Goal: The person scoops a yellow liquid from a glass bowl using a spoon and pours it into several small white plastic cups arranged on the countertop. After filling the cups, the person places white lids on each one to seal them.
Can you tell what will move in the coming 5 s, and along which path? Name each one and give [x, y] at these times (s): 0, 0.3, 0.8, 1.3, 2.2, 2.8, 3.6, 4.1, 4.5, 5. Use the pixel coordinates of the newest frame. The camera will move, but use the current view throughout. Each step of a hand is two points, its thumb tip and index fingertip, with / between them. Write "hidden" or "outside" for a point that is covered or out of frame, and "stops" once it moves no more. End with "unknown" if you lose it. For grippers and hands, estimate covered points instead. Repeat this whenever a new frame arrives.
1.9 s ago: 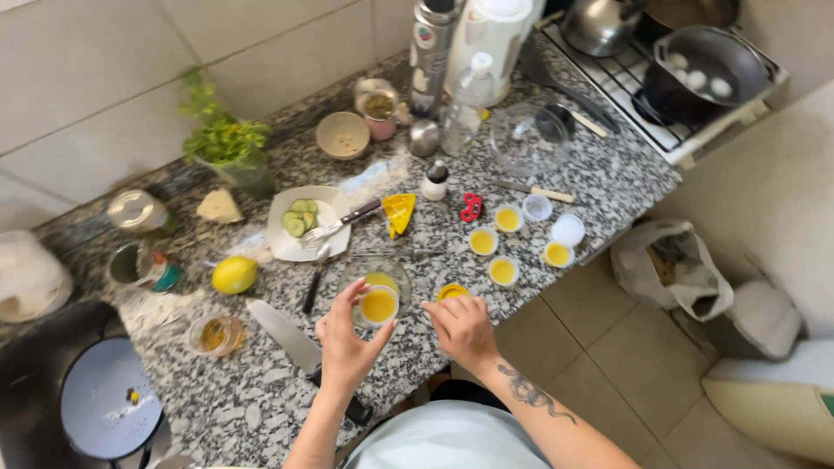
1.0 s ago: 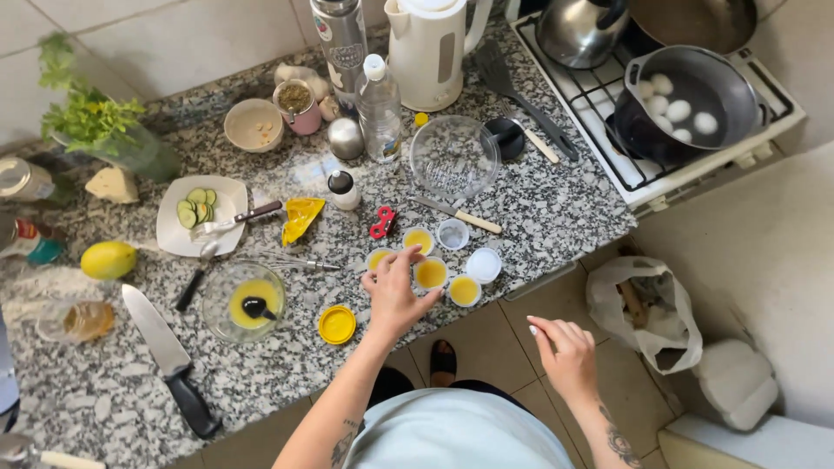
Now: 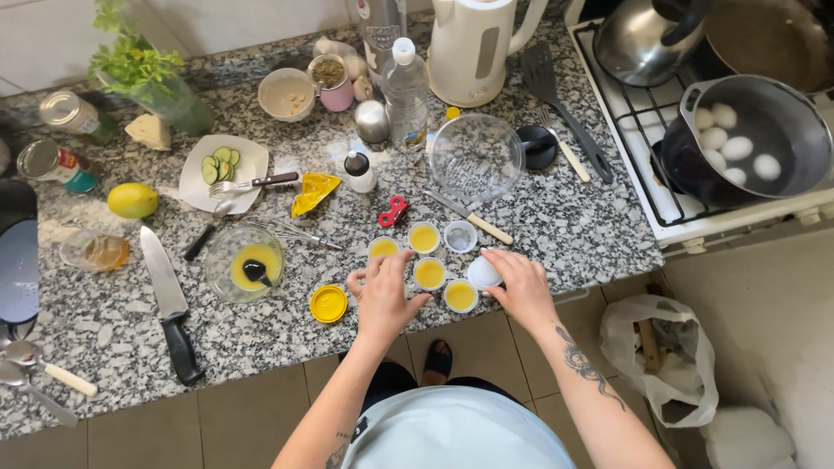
small plastic cup of yellow liquid: hidden [389, 293] [389, 293] [382, 300] [374, 313] stops
white plastic lid: [483, 272] [499, 262] [499, 302] [433, 326] [378, 309] [378, 310] stops
left hand: [423, 298]/[409, 254] [387, 307]/[359, 271] [387, 322]/[358, 286] [390, 317]/[368, 276] [364, 325]/[356, 314] [364, 320]/[361, 304] [361, 302]/[364, 305] [364, 298]/[367, 303] [364, 300]/[367, 301] [358, 304]/[363, 302]
right hand: [488, 291]/[483, 253] [495, 283]/[501, 242] [503, 307]/[505, 283] [442, 327]/[444, 323] [386, 308]/[396, 309] [383, 303]/[387, 299] stops

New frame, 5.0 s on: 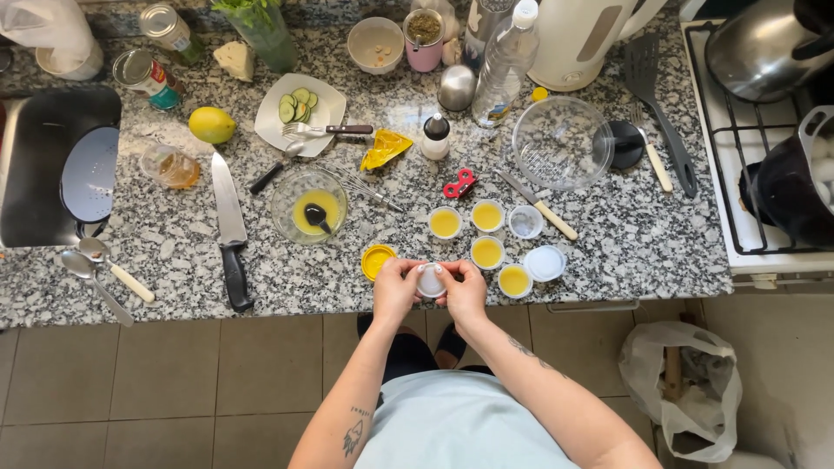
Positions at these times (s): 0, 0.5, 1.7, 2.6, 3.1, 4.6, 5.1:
small plastic cup of yellow liquid: [430, 281] [430, 282] [421, 264] stops
small plastic cup of yellow liquid: [513, 281] [513, 281] [513, 281] [516, 284] [510, 292] [507, 293] [584, 271]
white plastic lid: [430, 280] [430, 281] [421, 263] stops
white plastic lid: [546, 263] [546, 263] [566, 261] [516, 282] [511, 290] [508, 292] [585, 269]
left hand: [419, 265]/[423, 264] [419, 268]/[423, 267] [483, 287]/[503, 252] [504, 288]/[503, 279] [502, 293]/[500, 284] [496, 275]/[504, 275] [495, 276]/[488, 245]
right hand: [437, 267]/[439, 267] [435, 269]/[438, 268] [581, 258]/[587, 252] [527, 283]/[534, 283] [523, 279]/[524, 280] [514, 278]/[516, 278] [607, 266]/[604, 262]

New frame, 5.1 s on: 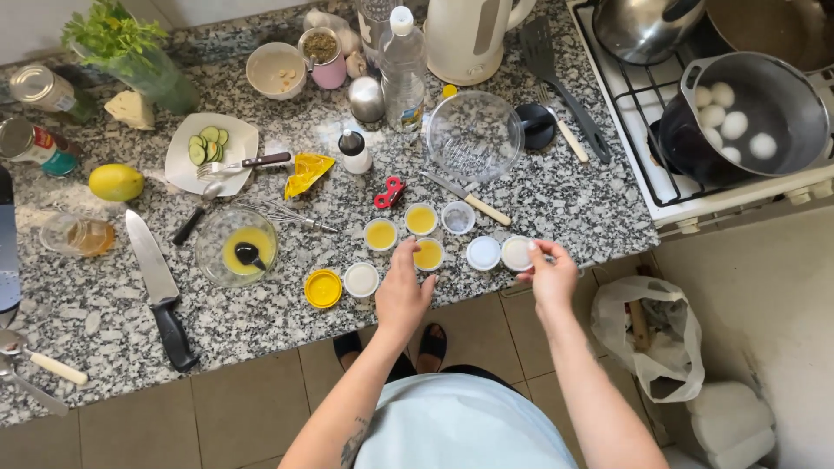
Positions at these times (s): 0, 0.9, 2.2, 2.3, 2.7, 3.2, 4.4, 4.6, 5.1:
small plastic cup of yellow liquid: [427, 254] [425, 266] [425, 268] [427, 267] [424, 271] [423, 269] [429, 275] stops
white plastic lid: [483, 253] [483, 248] [497, 243] [494, 243] [435, 260] [424, 266] [429, 274] stops
left hand: [431, 278]/[416, 250] [431, 289]/[416, 250] [424, 274]/[418, 265] [425, 273]/[420, 263] [416, 269]/[416, 259] [409, 278]/[404, 267] [410, 266]/[413, 270] [416, 263]/[417, 267] [421, 258]/[421, 259]
right hand: [536, 245]/[534, 242] [478, 269]/[483, 226] [491, 261]/[501, 226] [480, 265]/[493, 225] [445, 257]/[445, 248] [434, 264]/[444, 262] [436, 259]/[437, 257] stops

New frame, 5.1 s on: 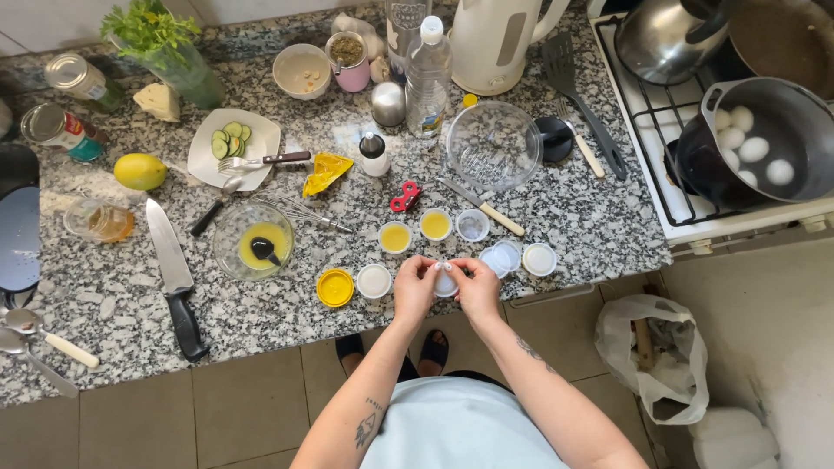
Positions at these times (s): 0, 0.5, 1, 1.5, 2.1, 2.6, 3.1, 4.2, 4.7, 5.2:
white plastic lid: [498, 261] [498, 261] [490, 261] [389, 239] [372, 216] [373, 210] [371, 219] [378, 227] [383, 231] [389, 235]
left hand: [435, 264]/[435, 265] [438, 267]/[438, 266] [380, 263]/[372, 252] [404, 246]/[405, 243] [354, 216]/[361, 210] [366, 215]/[367, 209] [366, 219]/[363, 221] [369, 231]/[367, 221] [377, 213]/[379, 217] [389, 216]/[388, 219]
right hand: [447, 265]/[449, 261] [450, 265]/[453, 259] [510, 267]/[504, 261] [419, 268]/[410, 266] [403, 241]/[413, 232] [396, 235]/[406, 235] [396, 234]/[400, 241] [392, 235]/[401, 232] [395, 226]/[402, 224] [394, 223]/[400, 222]

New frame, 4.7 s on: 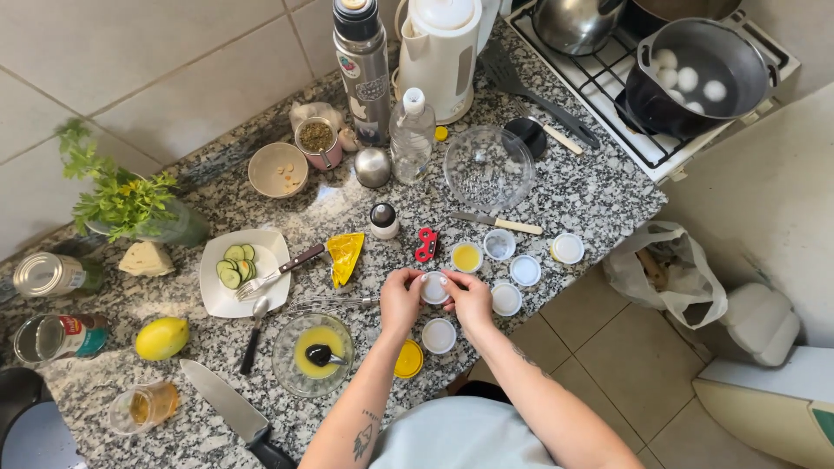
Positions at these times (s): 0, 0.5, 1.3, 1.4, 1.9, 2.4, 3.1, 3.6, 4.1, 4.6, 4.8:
small plastic cup of yellow liquid: [467, 258] [467, 258] [467, 258] [467, 258] [458, 268] [455, 269] [452, 270] stops
white plastic lid: [525, 270] [525, 270] [526, 267] [528, 266] [492, 273] [457, 268] [452, 269] stops
left hand: [422, 275]/[423, 277] [431, 271]/[430, 274] [449, 266]/[435, 251] [468, 274]/[456, 237] [461, 289]/[461, 237] [442, 278]/[439, 262] [439, 268]/[436, 263] [438, 268]/[435, 264] [440, 262]/[439, 264] stops
right hand: [442, 278]/[445, 273] [438, 275]/[441, 271] [532, 284]/[530, 249] [537, 282]/[536, 247] [497, 291]/[496, 251] [461, 285]/[460, 246] [473, 270]/[469, 261] [466, 264]/[464, 265] [462, 259]/[459, 260] stops

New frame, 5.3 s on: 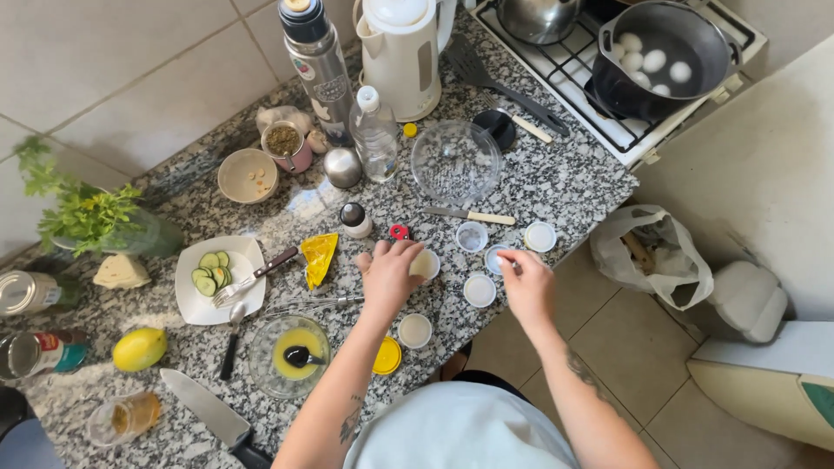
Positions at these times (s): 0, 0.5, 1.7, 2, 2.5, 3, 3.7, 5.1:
small plastic cup of yellow liquid: [538, 237] [538, 237] [542, 234] [543, 235] [494, 271] [489, 290] [490, 293] [472, 301]
white plastic lid: [540, 236] [540, 236] [541, 233] [542, 234] [492, 269] [488, 290] [489, 292] [470, 300]
left hand: [420, 277]/[419, 247] [426, 283]/[427, 251] [488, 382]/[474, 384] [501, 392]/[485, 388] [501, 351]/[491, 341] [491, 308]/[472, 293] [464, 315]/[460, 304] [440, 343]/[396, 342]
right hand: [500, 260]/[498, 254] [537, 314]/[536, 306] [548, 252]/[539, 213] [549, 251]/[538, 219] [509, 289]/[484, 260] [502, 308]/[473, 266] [508, 315]/[482, 263] [485, 310]/[455, 296]

